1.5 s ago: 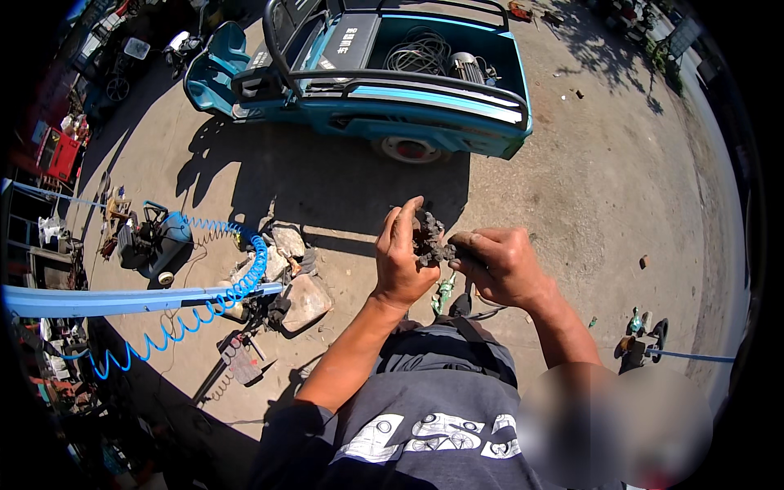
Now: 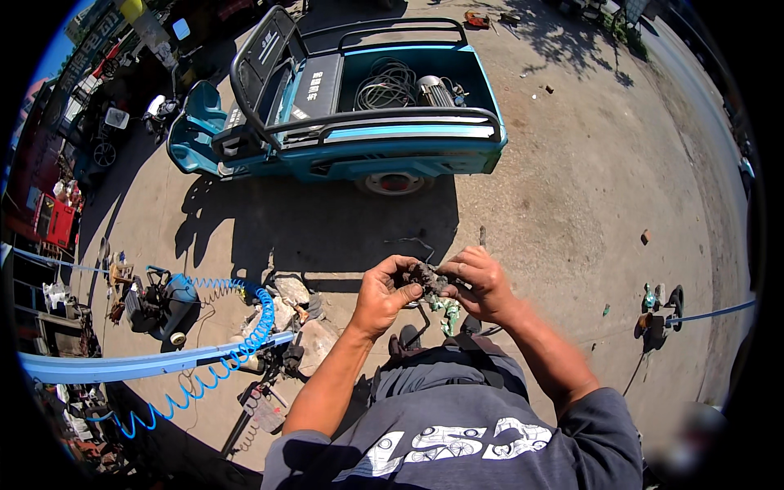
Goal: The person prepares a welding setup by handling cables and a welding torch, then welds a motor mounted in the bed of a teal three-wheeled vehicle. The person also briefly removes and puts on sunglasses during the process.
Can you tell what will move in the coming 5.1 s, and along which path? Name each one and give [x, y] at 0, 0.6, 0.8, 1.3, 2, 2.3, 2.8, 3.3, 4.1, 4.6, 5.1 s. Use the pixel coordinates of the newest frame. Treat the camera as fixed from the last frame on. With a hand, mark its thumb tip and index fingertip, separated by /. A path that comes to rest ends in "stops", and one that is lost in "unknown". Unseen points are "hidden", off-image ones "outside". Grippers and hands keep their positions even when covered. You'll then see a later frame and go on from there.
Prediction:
welding ground clamp with green-taped cable: [428, 281] [407, 262] [397, 263] [377, 261] [293, 192] [244, 127] [333, 71] [368, 101] [365, 103] [373, 107] [395, 123]
left hand: [425, 288]/[422, 268] [399, 264]/[392, 254] [389, 262]/[382, 252] [369, 260]/[362, 248] [354, 268]/[330, 234] [298, 227]/[304, 232] [288, 176]/[287, 181] [302, 141]/[298, 142] [321, 139]/[318, 132] [371, 105]/[370, 97] [391, 129]/[390, 129]
right hand: [444, 292]/[442, 272] [420, 280]/[425, 260] [413, 279]/[418, 260] [391, 275]/[401, 260] [291, 181]/[298, 163] [257, 58]/[269, 50] [382, 43]/[379, 39] [410, 96]/[408, 96] [401, 102]/[399, 103] [390, 115]/[388, 119] [395, 128]/[396, 130]

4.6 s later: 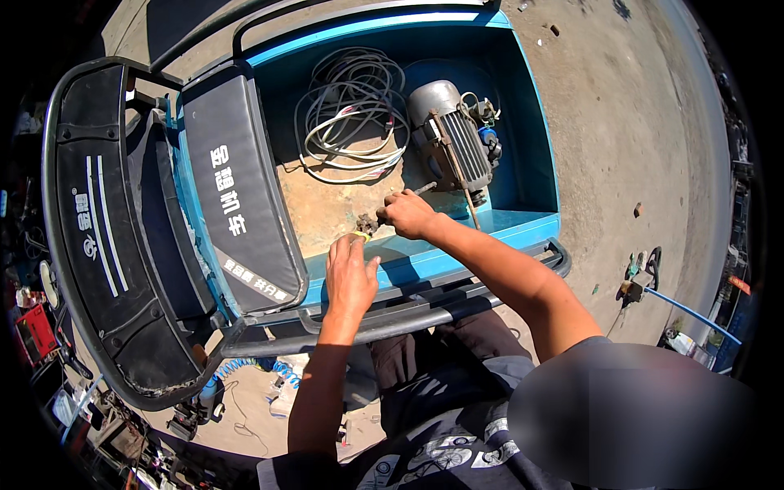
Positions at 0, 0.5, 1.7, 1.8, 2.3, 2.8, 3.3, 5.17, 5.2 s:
welding ground clamp with green-taped cable: [364, 228] [391, 199] [383, 222] [381, 213] [385, 218] [393, 218] [400, 222] [431, 225] [432, 227]
left hand: [372, 261]/[363, 240] [389, 220]/[385, 214] [390, 228]/[388, 230] [388, 220]/[386, 222] [394, 220]/[393, 223] [402, 223]/[399, 225] [409, 225]/[407, 228] [438, 233]/[433, 230] [439, 233]/[434, 230]
right hand: [392, 220]/[386, 220] [395, 215]/[395, 215] [403, 210]/[399, 209] [402, 208]/[399, 208] [404, 211]/[399, 208] [410, 213]/[403, 206] [412, 219]/[409, 212] [442, 213]/[430, 199] [443, 213]/[431, 199]

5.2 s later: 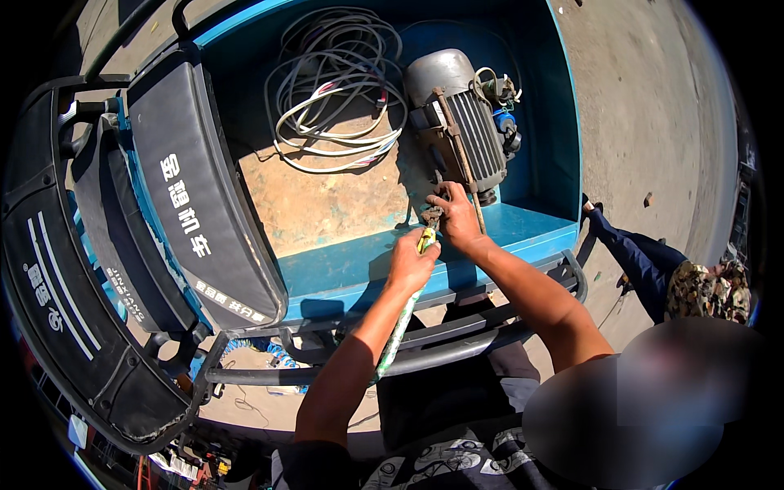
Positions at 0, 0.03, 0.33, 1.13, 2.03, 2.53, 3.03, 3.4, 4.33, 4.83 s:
welding ground clamp with green-taped cable: [429, 233] [430, 234] [432, 232] [438, 239] [434, 238] [426, 248] [422, 246] [419, 247] [415, 306] [415, 306]
left hand: [436, 246]/[432, 238] [438, 246]/[433, 238] [440, 243]/[435, 238] [446, 248]/[444, 250] [442, 244]/[433, 243] [441, 266]/[415, 256] [425, 323]/[399, 300] [419, 342]/[390, 319] [352, 409]/[341, 400] [408, 440]/[408, 439]
right hand: [443, 215]/[430, 199] [444, 216]/[431, 199] [443, 216]/[434, 200] [446, 203]/[437, 213] [425, 213]/[425, 215] [417, 220]/[416, 218] [415, 207]/[414, 210] [433, 206]/[435, 214] [585, 339]/[580, 333] [489, 387]/[484, 385]

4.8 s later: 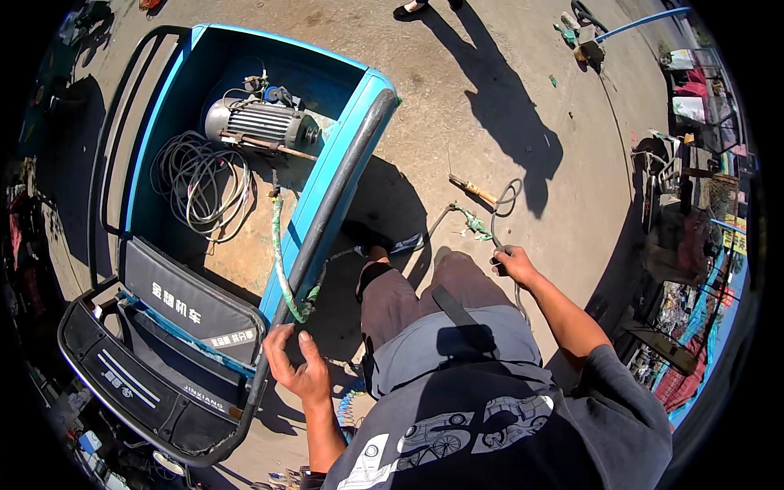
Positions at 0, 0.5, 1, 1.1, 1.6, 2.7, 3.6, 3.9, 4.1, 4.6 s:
left hand: [303, 334]/[292, 329] [426, 342]/[421, 336] [488, 310]/[488, 302] [503, 288]/[504, 281] [534, 244]/[535, 238] [597, 348]/[599, 347] [578, 410]/[579, 409] [563, 429]/[564, 428] [553, 440]/[553, 439] [531, 465]/[532, 464]
right hand: [497, 252]/[494, 255] [533, 298]/[529, 298] [497, 353]/[494, 355] [482, 364]/[478, 364] [399, 357]/[395, 359] [474, 366]/[470, 364] [487, 419]/[488, 417] [477, 435]/[477, 435] [477, 428]/[479, 427] [478, 445]/[478, 444]

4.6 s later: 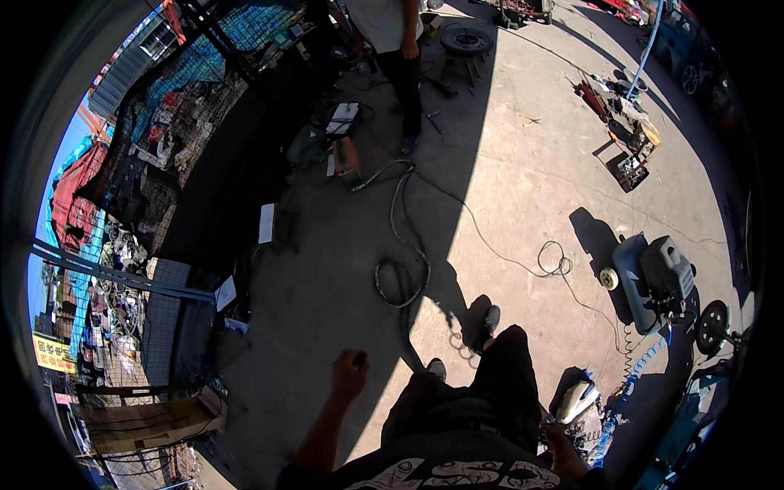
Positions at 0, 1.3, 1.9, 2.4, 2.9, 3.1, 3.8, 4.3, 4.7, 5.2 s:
left hand: [368, 360]/[364, 357] [451, 90]/[448, 92] [468, 54]/[464, 58] [475, 32]/[471, 35] [468, 11]/[465, 12] [473, 11]/[470, 13] [497, 5]/[496, 6] stops
right hand: [540, 427]/[538, 427] [572, 224]/[571, 228] [575, 124]/[574, 126] [576, 87]/[576, 86] [564, 61]/[564, 63] [559, 46]/[558, 47] [536, 18]/[535, 19] [540, 20]/[539, 23] stops

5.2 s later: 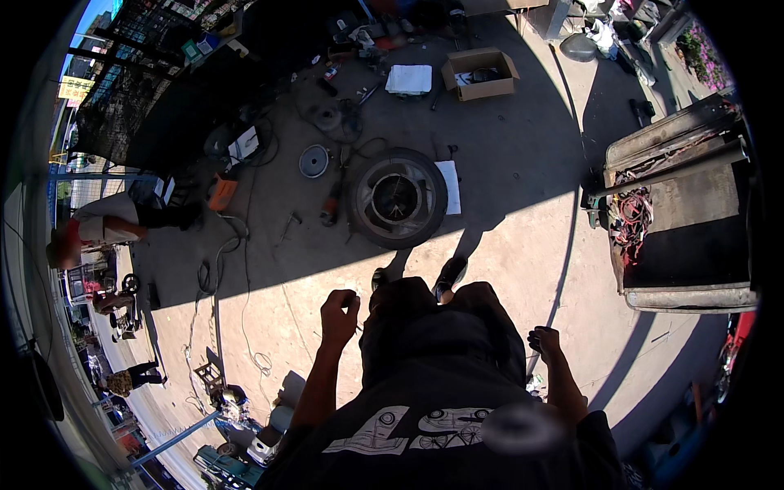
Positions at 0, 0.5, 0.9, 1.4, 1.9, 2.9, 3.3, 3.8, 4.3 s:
left hand: [357, 298]/[353, 294] [384, 261]/[381, 256] [422, 199]/[418, 195] [454, 103]/[449, 101] [534, 23]/[529, 23] outside outside outside outside
right hand: [536, 329]/[533, 327] [543, 320]/[541, 317] [568, 261]/[565, 259] [590, 177]/[588, 179] [619, 119]/[616, 120] [635, 120]/[633, 121] [653, 140]/[652, 145] [665, 147]/[666, 151] [664, 132]/[666, 134]

